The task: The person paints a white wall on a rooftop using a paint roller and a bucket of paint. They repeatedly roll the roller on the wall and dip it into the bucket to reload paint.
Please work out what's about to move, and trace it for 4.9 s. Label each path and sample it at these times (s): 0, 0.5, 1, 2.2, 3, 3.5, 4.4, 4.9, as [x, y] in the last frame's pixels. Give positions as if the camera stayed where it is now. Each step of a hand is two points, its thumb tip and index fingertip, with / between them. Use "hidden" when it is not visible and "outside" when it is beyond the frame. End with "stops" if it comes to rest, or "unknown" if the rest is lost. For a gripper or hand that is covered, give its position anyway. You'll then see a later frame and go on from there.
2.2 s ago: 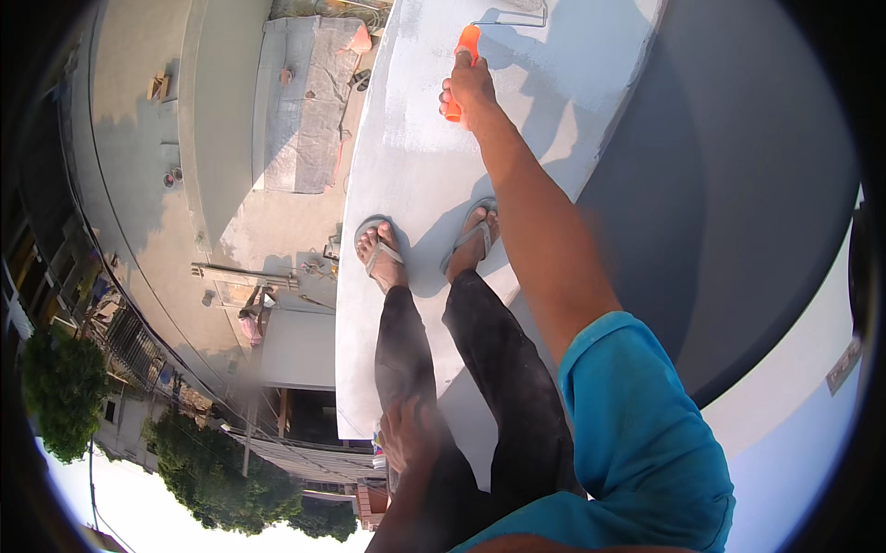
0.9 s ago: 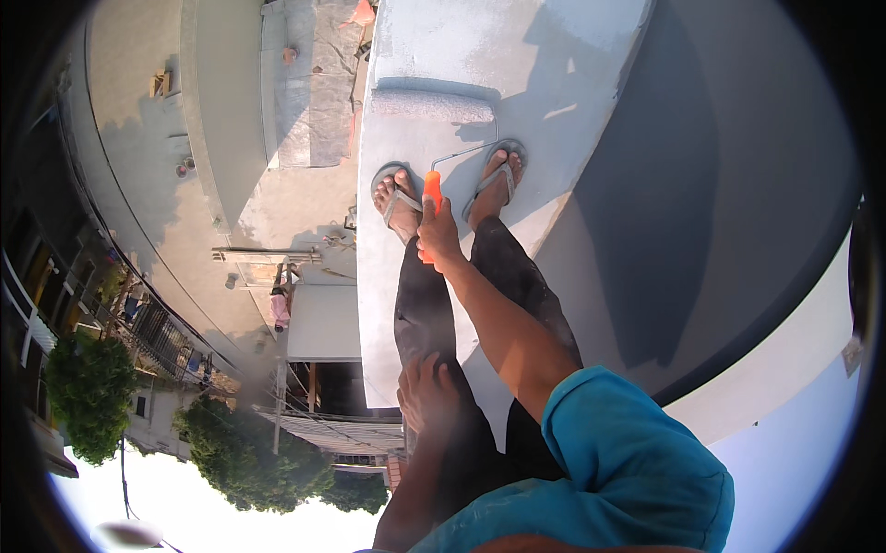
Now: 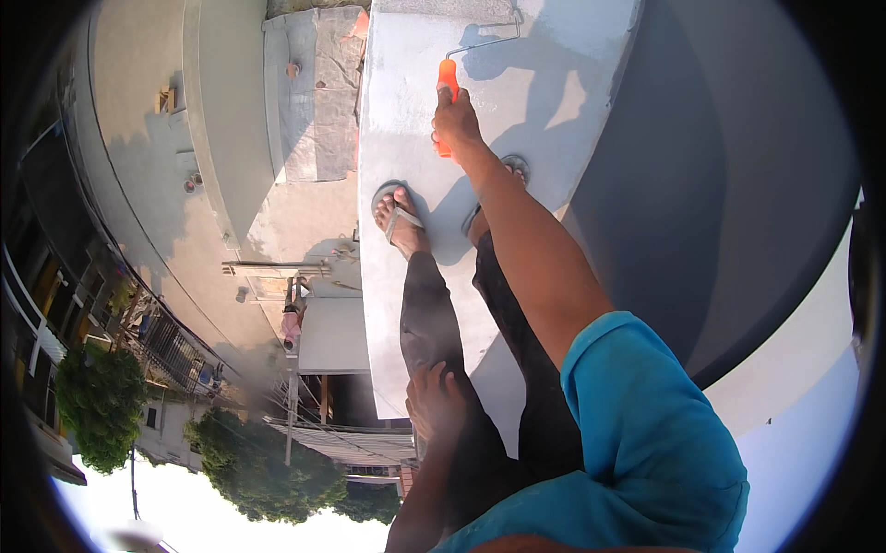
paint roller with orange handle: [448, 58] [436, 169] [489, 23] [511, 135] [496, 156] [527, 60] [507, 193] [506, 155]
left hand: [451, 376]/[440, 364] [436, 377]/[426, 364] [451, 373]/[440, 360] [450, 358]/[441, 349] [425, 372]/[418, 360] [424, 371]/[417, 362] [426, 374]/[418, 364] [421, 380]/[412, 371]
right hand: [441, 85]/[442, 99] [428, 196]/[428, 206] [484, 52]/[477, 70] [511, 153]/[507, 177] [489, 188]/[494, 193] [523, 83]/[521, 101] [508, 243]/[518, 234] [499, 191]/[503, 198]

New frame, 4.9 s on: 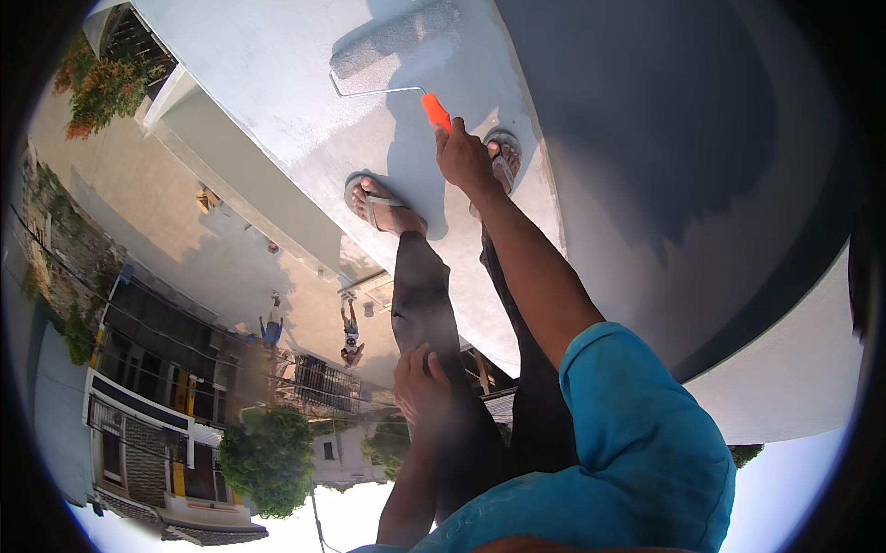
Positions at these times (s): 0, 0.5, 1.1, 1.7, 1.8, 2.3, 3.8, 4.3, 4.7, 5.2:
paint roller with orange handle: [421, 91] [397, 17] [416, 55] [407, 19] [390, 5] [423, 25] [418, 16] outside [472, 113] [470, 155]
left hand: [432, 355]/[425, 347] [432, 349]/[425, 341] [433, 347]/[423, 338] [435, 348]/[427, 339] [433, 348]/[426, 341] [433, 345]/[427, 339] [437, 345]/[431, 338] [438, 343]/[431, 336] [439, 342]/[431, 335] [450, 345]/[440, 336]
right hand: [435, 130]/[453, 132] [410, 48]/[432, 58] [424, 90]/[441, 99] [410, 41]/[428, 54] [402, 35]/[420, 49] [436, 54]/[450, 71] [431, 47]/[444, 63] outside/[410, 10] [482, 144]/[496, 149] [494, 210]/[504, 194]

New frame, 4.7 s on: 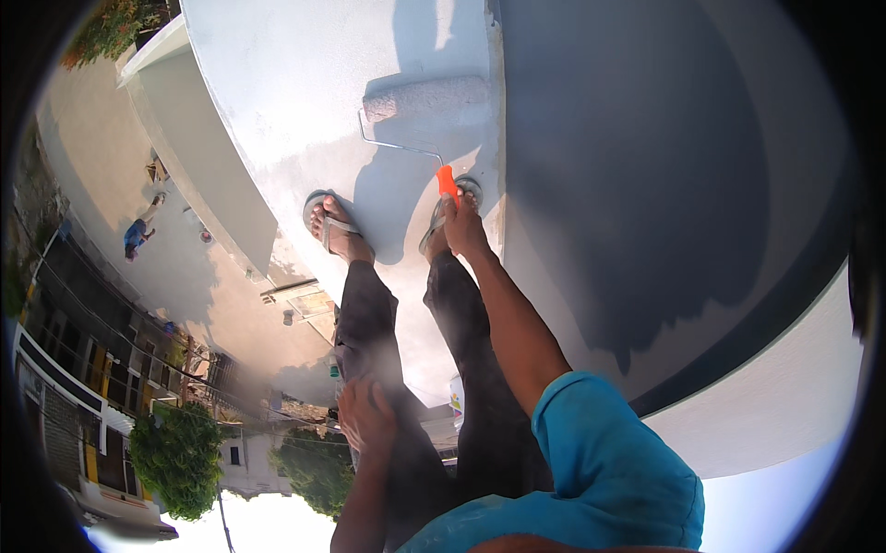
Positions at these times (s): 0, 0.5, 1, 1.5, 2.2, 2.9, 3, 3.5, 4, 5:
paint roller with orange handle: [440, 160] [433, 205] [363, 139] outside [323, 85] [324, 101] [340, 143] [312, 96] [362, 227] [330, 188]
left hand: [378, 385]/[370, 376] [388, 387]/[378, 378] [394, 382]/[384, 371] [383, 389]/[374, 379] [382, 393]/[375, 383] [384, 393]/[377, 382] [391, 392]/[383, 380] [412, 411]/[397, 398] [411, 413]/[401, 404] [427, 416]/[419, 408]
right hand: [444, 194]/[455, 199] [447, 263]/[458, 248] [370, 186]/[383, 155] outside [324, 134]/[344, 103] [327, 154]/[349, 120] [344, 189]/[361, 154] [311, 127]/[327, 98] [366, 264]/[377, 238] [330, 214]/[343, 185]

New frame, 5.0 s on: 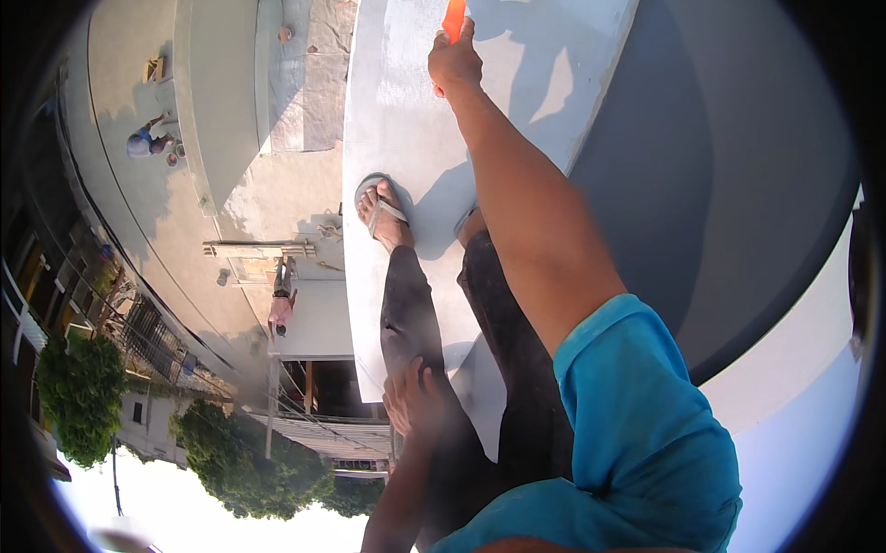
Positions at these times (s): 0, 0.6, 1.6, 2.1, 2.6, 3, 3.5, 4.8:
paint roller with orange handle: [455, 12] [418, 189] [468, 9] [476, 149] hidden [689, 483] [443, 538] [413, 408]
left hand: [428, 371]/[418, 359] [419, 370]/[411, 356] [413, 367]/[404, 356] [396, 347]/[390, 333] [597, 366]/[585, 347] [697, 398]/[707, 382] [610, 412]/[629, 385] [477, 458]/[474, 452]
right hand: [440, 35]/[465, 22] [406, 231]/[428, 211] [457, 34]/[458, 51] [462, 208]/[468, 199] [767, 460]/[787, 401] [661, 504]/[656, 493] [453, 532]/[442, 526] [413, 412]/[402, 404]

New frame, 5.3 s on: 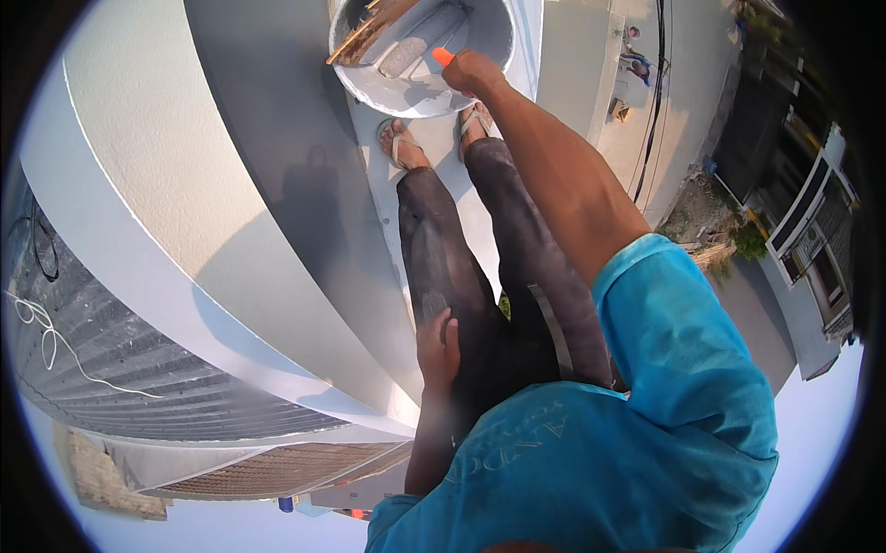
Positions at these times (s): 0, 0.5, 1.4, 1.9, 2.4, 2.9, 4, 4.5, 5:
paint roller with orange handle: [432, 51] [429, 48] [436, 51] [434, 50] [432, 47] [426, 48] [613, 279] [526, 343] [471, 342]
left hand: [453, 321]/[447, 310] [445, 313]/[442, 304] [437, 312]/[438, 304] [439, 314]/[438, 304] [397, 351]/[394, 335] [404, 351]/[403, 345] [333, 217]/[323, 205] [549, 217]/[534, 186] [570, 334]/[575, 320]
right hand: [452, 74]/[454, 79] [443, 67]/[456, 71] [449, 75]/[462, 69] [448, 74]/[457, 77] [447, 74]/[452, 73] [443, 83]/[444, 79] [581, 315]/[575, 299] [511, 347]/[504, 334] [474, 339]/[468, 331]

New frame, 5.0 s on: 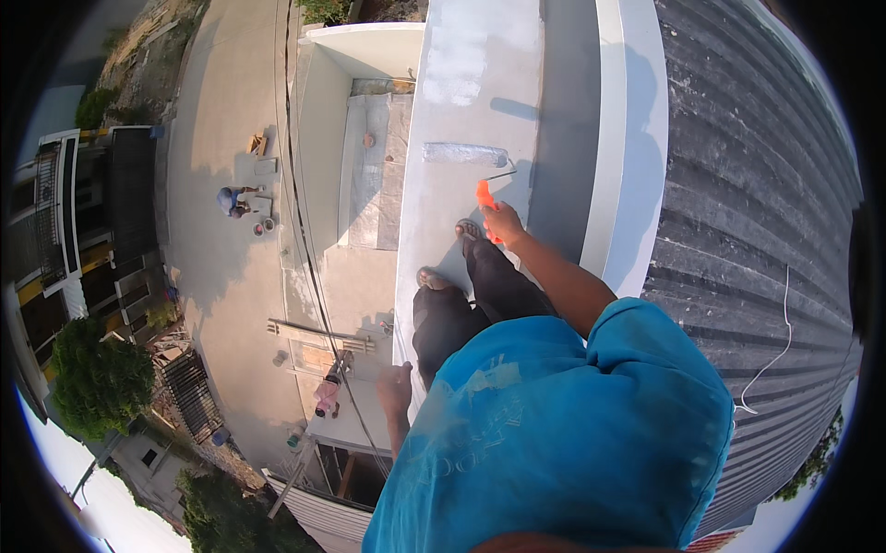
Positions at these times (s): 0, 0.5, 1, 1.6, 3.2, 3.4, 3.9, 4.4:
paint roller with orange handle: [483, 180] [482, 136] [461, 140] [453, 170] [465, 37] [459, 59] [455, 131] [454, 147]
left hand: [405, 362]/[405, 371] [416, 303]/[411, 297] [447, 285]/[424, 267] [443, 262]/[427, 251] [477, 245]/[461, 241] [469, 230]/[454, 230] [448, 235]/[437, 228] [455, 241]/[444, 233]
right hand: [479, 205]/[483, 211] [473, 157]/[477, 162] [454, 150]/[460, 148] [449, 184]/[456, 182] [462, 42]/[467, 39] [455, 73]/[464, 65] [450, 150]/[461, 140] [447, 167]/[457, 157]

